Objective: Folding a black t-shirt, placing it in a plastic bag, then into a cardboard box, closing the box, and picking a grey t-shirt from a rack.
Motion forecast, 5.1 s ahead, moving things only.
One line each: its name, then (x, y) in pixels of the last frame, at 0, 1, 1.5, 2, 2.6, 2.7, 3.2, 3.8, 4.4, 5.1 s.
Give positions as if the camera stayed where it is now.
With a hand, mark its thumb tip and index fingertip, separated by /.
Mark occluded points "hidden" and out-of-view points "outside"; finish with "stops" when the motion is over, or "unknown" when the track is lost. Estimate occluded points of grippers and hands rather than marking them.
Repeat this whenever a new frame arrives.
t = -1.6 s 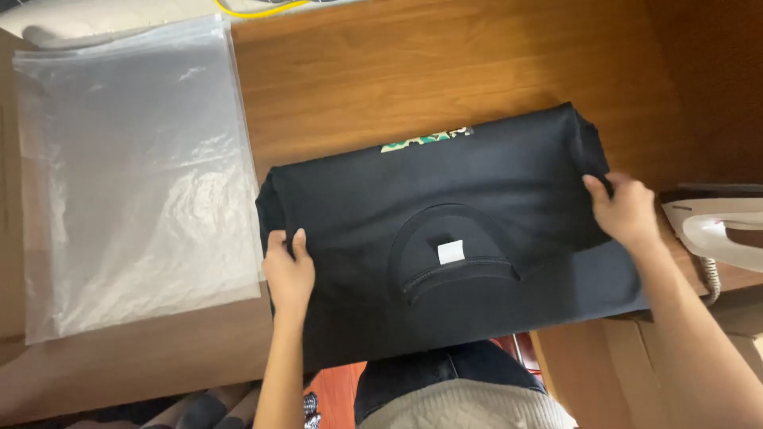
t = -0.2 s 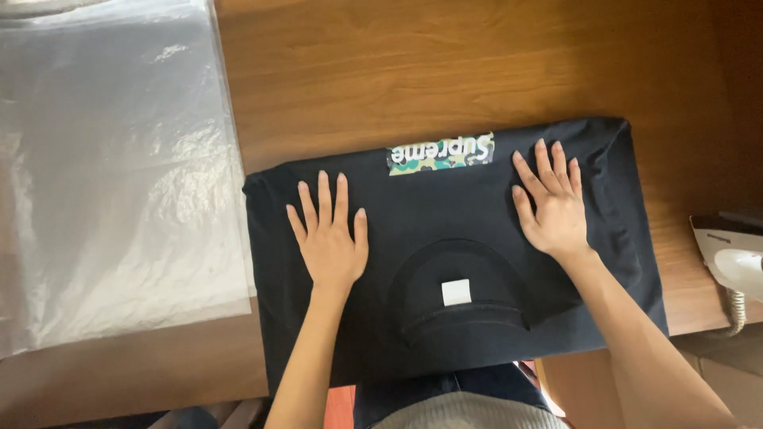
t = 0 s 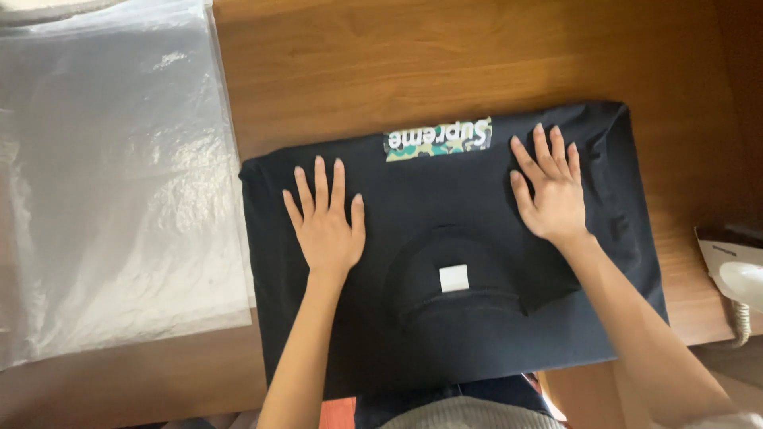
black t-shirt: (453, 250) (437, 173) (437, 171) (438, 164) (434, 166) (432, 161) (437, 204) (445, 257) (444, 263) (448, 279)
left hand: (358, 196)/(339, 162) (340, 59)/(322, 26) (321, 48)/(308, 11) (283, 45)/outside (249, 22)/(244, 1) (249, 9)/outside (218, 82)/(197, 64) (265, 309)/(252, 285) (286, 288)/(244, 269) (281, 341)/(244, 317)
right hand: (514, 173)/(513, 140) (493, 36)/(492, 5) (516, 21)/outside outside outside outside (671, 49)/(673, 24) (621, 289)/(685, 253) (610, 243)/(663, 222) (625, 301)/(666, 277)

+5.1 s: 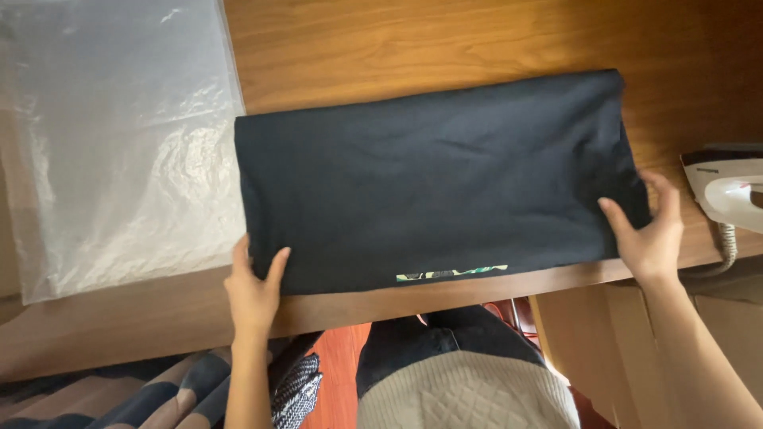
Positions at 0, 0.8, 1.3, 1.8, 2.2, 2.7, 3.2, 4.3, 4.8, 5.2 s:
black t-shirt: (439, 188) (436, 187) (445, 187) (447, 187) (447, 180) (444, 180) (444, 185) (444, 189) (439, 173) (440, 111)
left hand: (283, 254)/(248, 235) (434, 223)/(433, 182) (330, 242)/(308, 207) (425, 157)/(423, 116) (385, 129)/(376, 91) (281, 143)/(245, 113) (392, 194)/(384, 158) (351, 275)/(340, 233) (364, 278)/(352, 228) (370, 221)/(356, 172)
right hand: (607, 202)/(645, 175) (443, 209)/(433, 180) (571, 190)/(580, 154) (440, 142)/(432, 103) (488, 107)/(488, 70) (591, 95)/(610, 65) (504, 173)/(504, 140) (553, 235)/(549, 198) (564, 241)/(558, 191) (565, 175)/(561, 120)

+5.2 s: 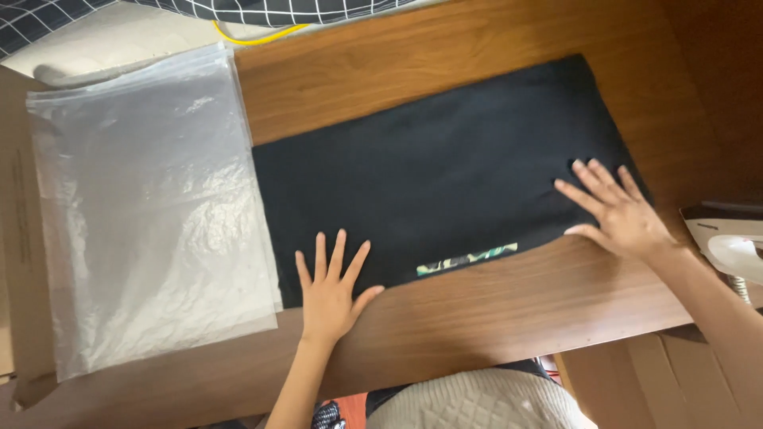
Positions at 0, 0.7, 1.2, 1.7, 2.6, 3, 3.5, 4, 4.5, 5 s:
black t-shirt: (444, 181) (437, 169) (442, 168) (530, 164) (443, 190) (442, 179) (441, 181) (445, 180) stops
left hand: (383, 287)/(368, 242) (359, 240)/(341, 200) (361, 239)/(350, 201) (446, 227)/(439, 196) (371, 181)/(370, 169) (359, 180)/(366, 170) (369, 199)/(353, 210) (357, 223)/(338, 234) (432, 142)/(430, 109) (369, 164)/(356, 132)
right hand: (569, 234)/(559, 184) (594, 161)/(621, 157) (622, 144)/(626, 142) (626, 88)/(649, 46) (479, 102)/(482, 92) (487, 87)/(498, 89) (475, 123)/(477, 115) (479, 270)/(454, 251) (442, 130)/(435, 99) (514, 112)/(525, 77)

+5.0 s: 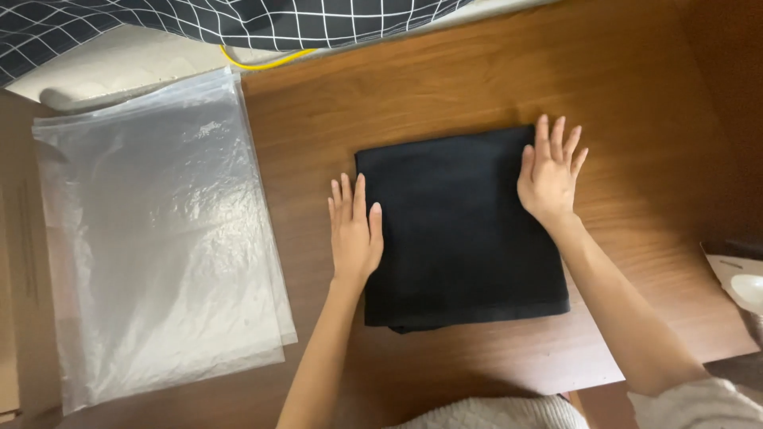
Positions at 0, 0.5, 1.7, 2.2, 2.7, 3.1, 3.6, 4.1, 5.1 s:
black t-shirt: (460, 229) (461, 234) (545, 219) (587, 195) (595, 189) stops
clear plastic zip bag: (160, 238) (160, 238) (160, 238) (165, 249) (175, 253) (285, 219) (316, 225) (299, 194) (282, 195)
left hand: (378, 208)/(365, 176) (432, 265)/(427, 230) (304, 254)/(269, 229) (264, 267)/(246, 230) (270, 259)/(271, 241) (343, 275)/(350, 271) (341, 302)/(340, 312) (266, 280)/(224, 262) (353, 327)/(359, 337)
right hand: (526, 154)/(538, 119) (451, 238)/(447, 208) (540, 202)/(546, 171) (587, 178)/(597, 146) (595, 173)/(607, 143) (526, 159)/(519, 143) (463, 205)/(460, 207) (396, 270)/(408, 275) (355, 315)/(362, 323)

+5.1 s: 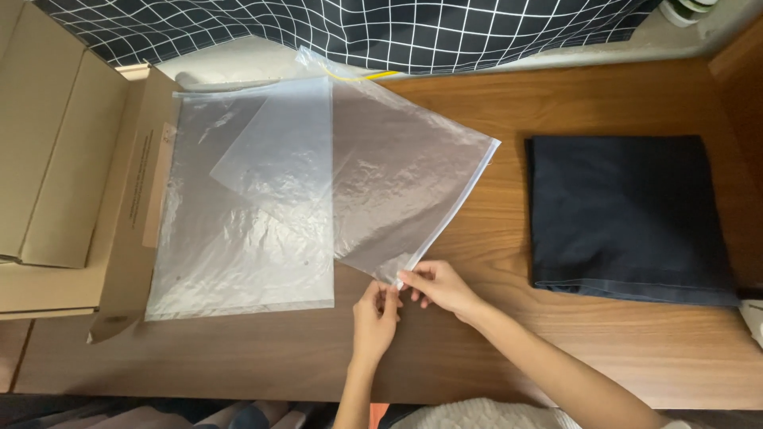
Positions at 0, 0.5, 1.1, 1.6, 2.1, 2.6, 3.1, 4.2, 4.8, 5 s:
black t-shirt: (626, 217) (626, 217) (626, 217) (626, 217) (626, 217) (626, 217) (626, 217) (626, 217) (616, 218) (591, 226)
clear plastic zip bag: (355, 169) (354, 171) (348, 180) (341, 184) (340, 180) (345, 178) (343, 176) (355, 169) (355, 159) (353, 155)
left hand: (393, 287)/(397, 299) (391, 285)/(395, 302) (358, 296)/(359, 311) (321, 305)/(326, 322) (330, 304)/(333, 318) (365, 306)/(363, 334) (420, 261)/(410, 243) (409, 258)/(415, 220) (409, 259)/(414, 219) (406, 251)/(412, 212)
right hand: (398, 276)/(401, 288) (396, 281)/(400, 290) (429, 235)/(433, 243) (461, 209)/(465, 217) (493, 180)/(491, 187) (444, 217)/(439, 219) (438, 212)/(440, 221) (576, 168)/(575, 159) (570, 189)/(577, 163) (545, 208)/(543, 180)

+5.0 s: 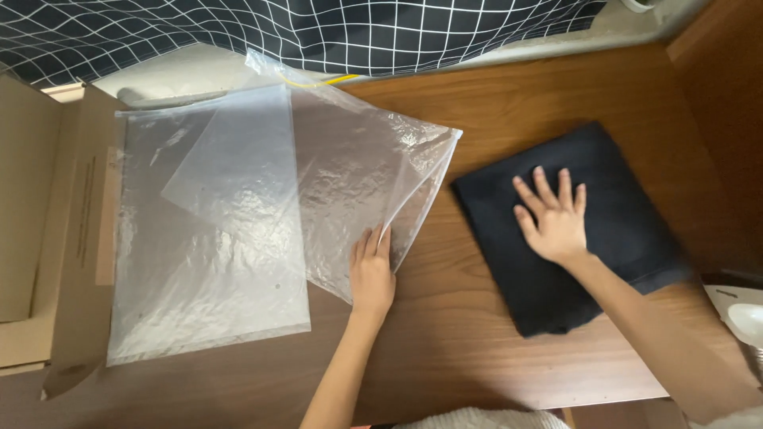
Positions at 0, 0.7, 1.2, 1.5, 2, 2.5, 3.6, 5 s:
black t-shirt: (565, 226) (514, 299) (512, 299) (502, 286) (498, 263) (492, 266) (486, 264) (480, 259)
left hand: (382, 266)/(384, 226) (391, 272)/(401, 230) (390, 280)/(405, 238) (388, 283)/(405, 240) (378, 303)/(386, 261) (371, 308)/(375, 309) (371, 313)/(368, 305) (401, 297)/(395, 276)
right hand: (519, 210)/(515, 182) (484, 244)/(474, 226) (469, 207)/(474, 205) (459, 195)/(465, 191) (476, 176)/(486, 165) (404, 338)/(379, 297) (404, 301)/(404, 296) (550, 211)/(568, 197)

